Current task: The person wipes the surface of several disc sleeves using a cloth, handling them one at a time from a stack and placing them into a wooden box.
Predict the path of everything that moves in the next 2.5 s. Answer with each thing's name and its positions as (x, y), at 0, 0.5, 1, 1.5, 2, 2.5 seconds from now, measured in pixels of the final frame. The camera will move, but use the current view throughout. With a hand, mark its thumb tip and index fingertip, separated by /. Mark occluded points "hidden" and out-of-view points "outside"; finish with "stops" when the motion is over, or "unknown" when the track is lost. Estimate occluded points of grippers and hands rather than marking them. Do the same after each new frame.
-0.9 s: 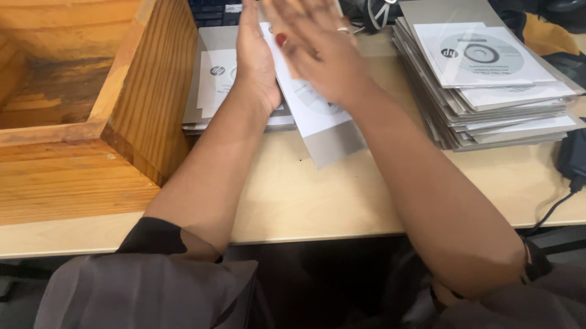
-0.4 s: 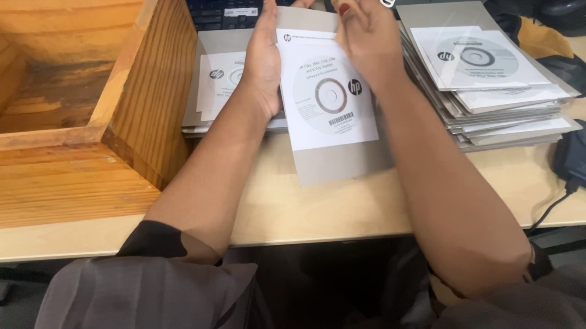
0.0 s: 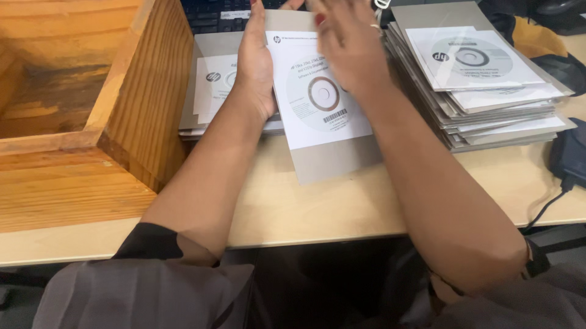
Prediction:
HP disc sleeve with grey cardboard backing: (326, 94) (294, 63) (277, 55) (299, 81) (284, 58) (271, 55)
small peach cloth: (314, 33) (270, 24) (304, 19) (294, 20) (319, 33) (318, 56)
left hand: (255, 2)/(304, 1) (195, 9)/(245, 0) (174, 15)/outside (220, 7)/outside (184, 10)/outside (169, 26)/outside
right hand: (325, 26)/outside (268, 70)/(236, 32) (289, 52)/(272, 24) (293, 44)/(275, 9) (319, 34)/(306, 29) (313, 50)/(308, 29)

